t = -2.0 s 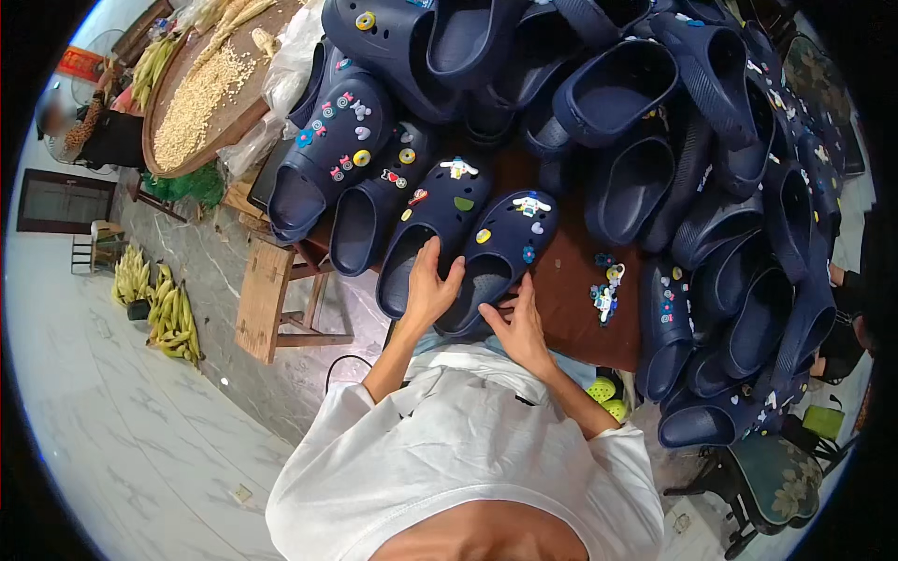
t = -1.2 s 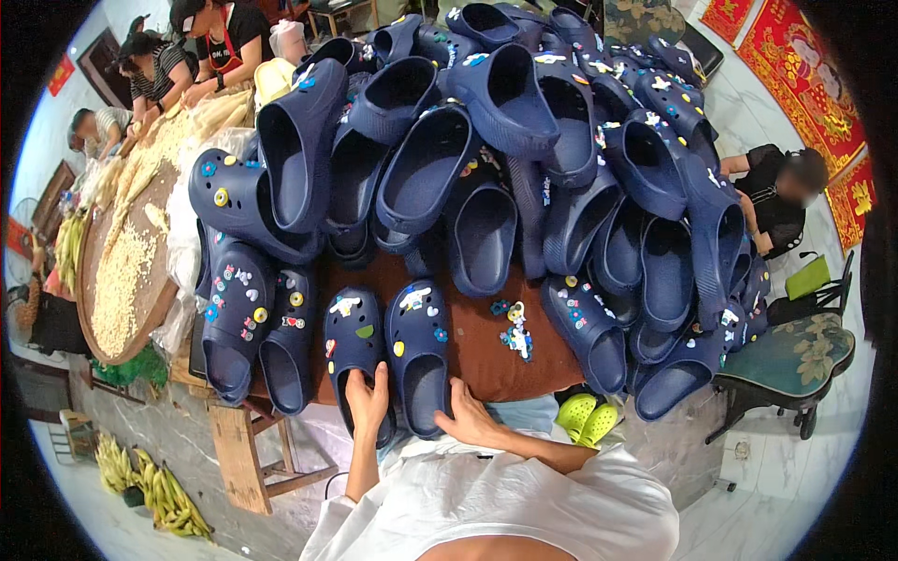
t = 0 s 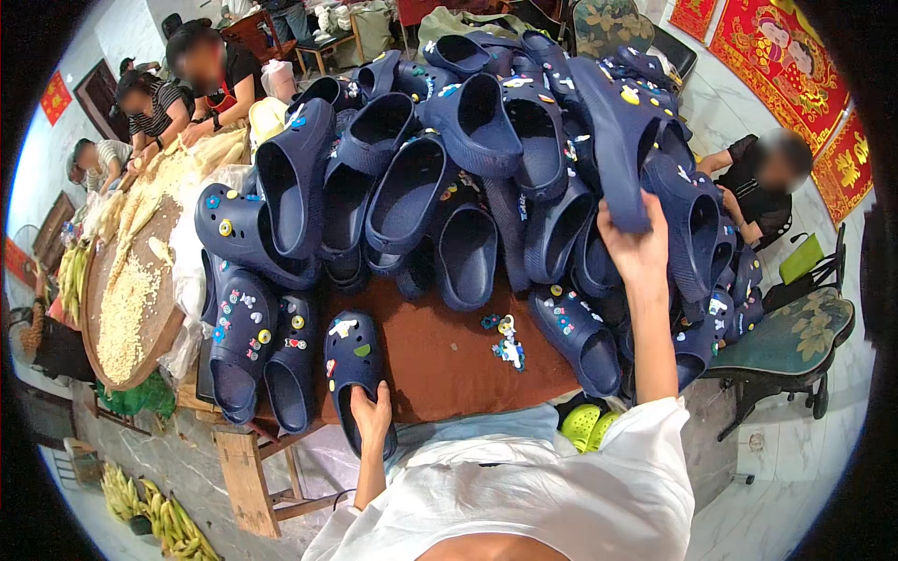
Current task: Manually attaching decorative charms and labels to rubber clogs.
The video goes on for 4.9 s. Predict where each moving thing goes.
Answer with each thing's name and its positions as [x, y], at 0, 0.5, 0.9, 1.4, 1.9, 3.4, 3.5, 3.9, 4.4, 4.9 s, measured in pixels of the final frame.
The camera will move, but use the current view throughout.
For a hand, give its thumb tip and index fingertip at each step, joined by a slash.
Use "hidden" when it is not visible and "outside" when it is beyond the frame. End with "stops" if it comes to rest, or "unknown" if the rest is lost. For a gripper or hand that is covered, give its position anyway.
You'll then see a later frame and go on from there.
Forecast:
navy clog with white dog, heart and green charms: [356, 376] [356, 375] [358, 374] [402, 372] [506, 342] [594, 322] [595, 325] [572, 347] [537, 358] [526, 364]
small heap of colorful charms: [507, 342] [507, 342] [507, 342] [507, 342] [507, 342] [507, 342] [507, 342] [511, 345] [466, 354] [438, 359]
left hand: [380, 382]/[367, 380] [384, 385]/[372, 385] [382, 384]/[376, 383] [404, 411]/[398, 394] [500, 398]/[500, 374] [545, 395]/[557, 379] [537, 391]/[547, 377] [525, 361]/[528, 331] [482, 355]/[479, 338] [450, 359]/[447, 344]
right hand: [642, 191]/[626, 185] [611, 125]/[600, 127] [535, 289]/[524, 285] [435, 444]/[432, 405] [462, 422]/[484, 378] [591, 395]/[603, 379] [592, 398]/[604, 383] [582, 415]/[594, 399] [577, 411]/[584, 393] [572, 400]/[571, 387]

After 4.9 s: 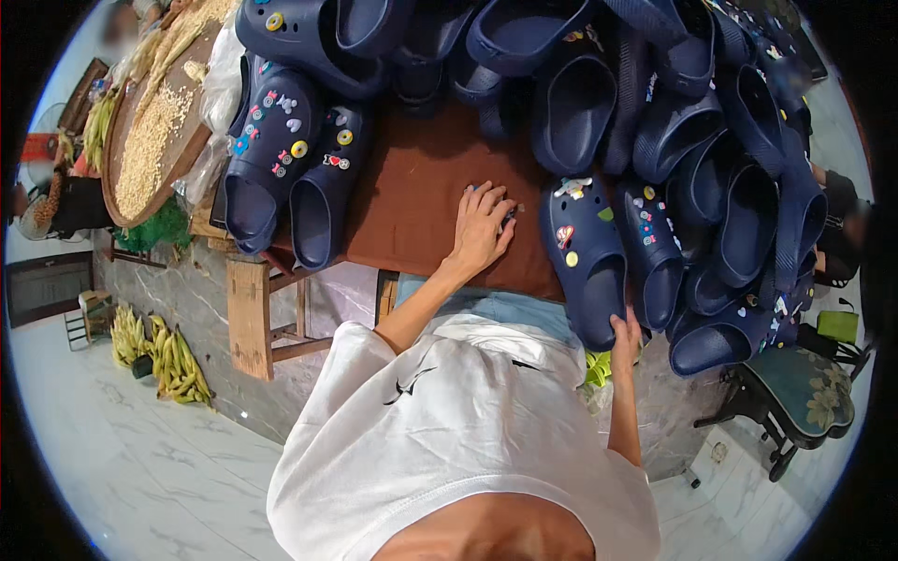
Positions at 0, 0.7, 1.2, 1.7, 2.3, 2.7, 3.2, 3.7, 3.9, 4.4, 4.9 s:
navy clog with white dog, heart and green charms: [584, 257] [599, 245] stops
navy clog with candy charms: [269, 154] [269, 154] [269, 154] [269, 154] [280, 164] [263, 171] [396, 207] [388, 200] [386, 194] [364, 240] [364, 240]
small heap of colorful charms: [498, 217] [493, 216] [472, 208] [459, 196] [462, 192] [453, 195] [453, 196] [453, 197] [450, 194] [434, 192] [434, 192]
left hand: [510, 222]/[512, 204] [506, 222]/[506, 202] [497, 221]/[493, 190] [303, 213]/[262, 210] [303, 201]/[289, 201] [293, 209]/[288, 207] [430, 244]/[423, 240] [431, 208]/[418, 209] [414, 213]/[401, 209] [386, 110]/[353, 101] [373, 79]/[334, 87]
right hand: [616, 316]/[617, 301] [637, 310]/[633, 303] [537, 268]/[538, 246] [469, 228]/[468, 196] [472, 230]/[476, 203] [480, 210]/[483, 186] [470, 213]/[474, 190] [484, 217]/[486, 194] [486, 216]/[482, 203] [469, 175]/[462, 165] [392, 76]/[391, 29]

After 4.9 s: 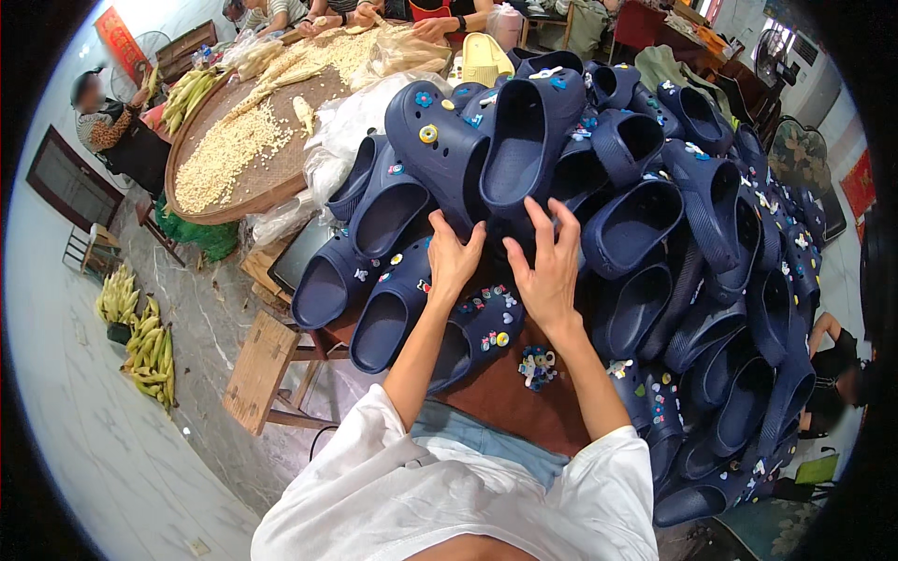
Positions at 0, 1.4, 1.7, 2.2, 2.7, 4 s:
navy clog with Alice label, dog and flower charms: [528, 140] [501, 307] [518, 346] [517, 359] stops
navy clog with yellow ring and blue flower charms: [441, 154] [424, 291] [444, 290] stops
white dog charm with blue hat: [547, 73] [512, 196] [541, 260] [548, 295] [549, 294] [555, 329]
blue Alice label charm: hidden [472, 256] [505, 318] [533, 332] [512, 331] hidden
yellow ring charm: [428, 135] hidden [470, 247] stops
blue flower charm: [424, 100] hidden [501, 238] stops
pale yellow round charm: [448, 104] hidden hidden [503, 263] stops
left hand: [481, 225]/[441, 213] [391, 321]/[389, 295] [404, 315]/[396, 291] [503, 407]/[491, 349] [475, 396]/[481, 347] [520, 378]/[532, 356]
right hand: [513, 241]/[531, 201] [502, 421]/[503, 422] [500, 454]/[496, 459] [486, 453]/[489, 452] [524, 381]/[545, 354] [540, 355]/[543, 357]

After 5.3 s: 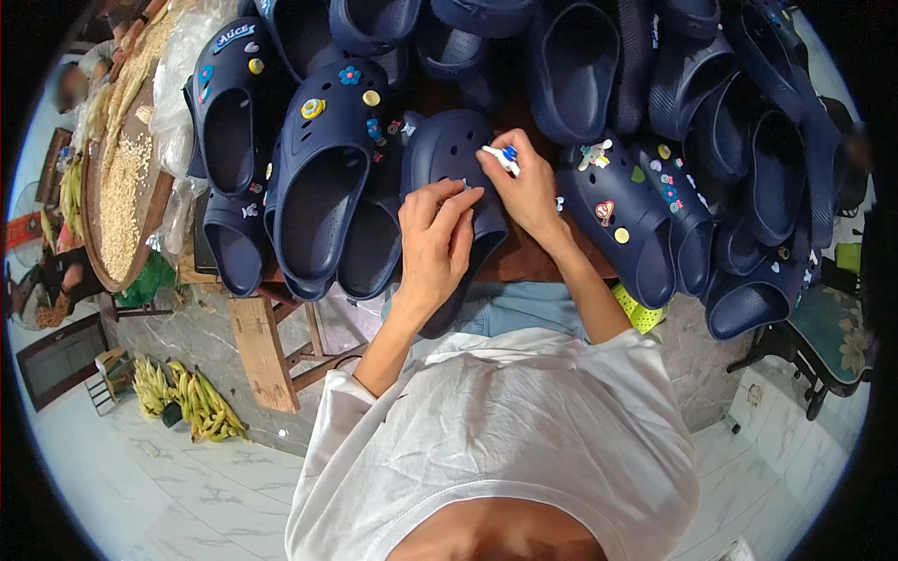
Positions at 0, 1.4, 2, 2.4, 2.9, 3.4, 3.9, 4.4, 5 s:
navy clog with Alice label, dog and flower charms: [452, 210] [457, 212] [454, 212] [489, 242] [628, 256] [658, 199] stops
navy clog with yellow ring and blue flower charms: [321, 171] [321, 171] [321, 171] [321, 171] [321, 171] [321, 171] [321, 171] [320, 177] [435, 228]
blue Alice label charm: hidden [483, 193] [528, 207] [532, 207] [540, 206] stops
yellow ring charm: [313, 108] [313, 108] [313, 108] [313, 108] [313, 108] [313, 108] [313, 108] [313, 108] [457, 193]
blue flower charm: [349, 76] [349, 76] [349, 76] [349, 76] [349, 76] [349, 76] [349, 76] [349, 77] [483, 155]
pale yellow round charm: [370, 98] [370, 98] [370, 98] [370, 98] [370, 98] [370, 98] [370, 98] [370, 99] [489, 183]
left hand: [467, 214]/[477, 196] [459, 214]/[456, 194] [446, 238]/[453, 199] [444, 270]/[484, 233] [625, 246]/[659, 229] [556, 247]/[577, 232] [380, 197]/[348, 172] [349, 130]/[359, 127] [496, 243]/[487, 223]
right hand: [481, 157]/[497, 150] [478, 201]/[474, 187] [524, 224]/[529, 196] [493, 312]/[512, 236] [667, 261]/[670, 244] [709, 184]/[719, 175] [505, 223]/[496, 209] [483, 218]/[479, 193] [494, 191]/[493, 167]

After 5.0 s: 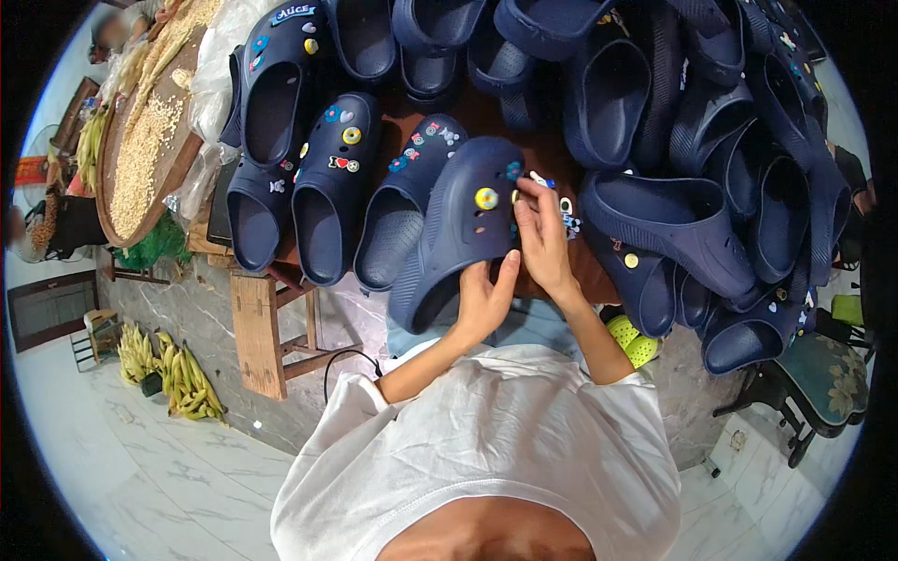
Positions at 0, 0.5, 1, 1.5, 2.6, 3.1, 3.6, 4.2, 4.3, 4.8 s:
yellow ring charm: [485, 199] [501, 211] [510, 210] hidden hidden hidden hidden hidden hidden hidden
left hand: [514, 254]/[507, 234] [494, 239]/[490, 219] [489, 236]/[495, 221] [489, 232]/[484, 215] [492, 224]/[482, 209] [483, 222]/[472, 208] [487, 219]/[480, 206] [475, 219]/[471, 208] [475, 222]/[470, 210] [479, 229]/[478, 218]
right hand: [519, 203]/[521, 182] [486, 220]/[513, 198] [503, 214]/[517, 201] [533, 200]/[535, 191] [510, 175]/[521, 173] [539, 169]/[540, 163] [529, 198]/[537, 195] [522, 195]/[528, 197] [521, 195]/[529, 202] [529, 198]/[533, 210]

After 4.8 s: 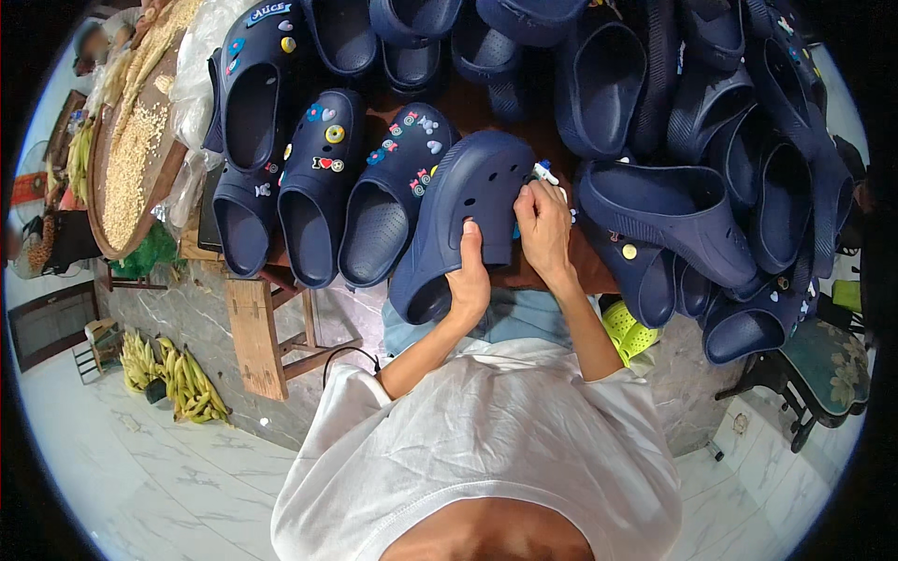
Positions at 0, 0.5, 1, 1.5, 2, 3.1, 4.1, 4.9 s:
left hand: [470, 224]/[469, 212] [478, 223]/[475, 207] [483, 228]/[484, 215] [485, 229]/[489, 217] [488, 223]/[478, 206] [495, 225]/[484, 208] [491, 235]/[494, 235] [484, 230]/[493, 230]
right hand: [522, 190]/[526, 201] [524, 193]/[531, 201] [522, 177]/[532, 205] [534, 185]/[544, 208] [506, 212]/[518, 226] [539, 203]/[557, 195] [519, 188]/[525, 197] [516, 188]/[526, 199]

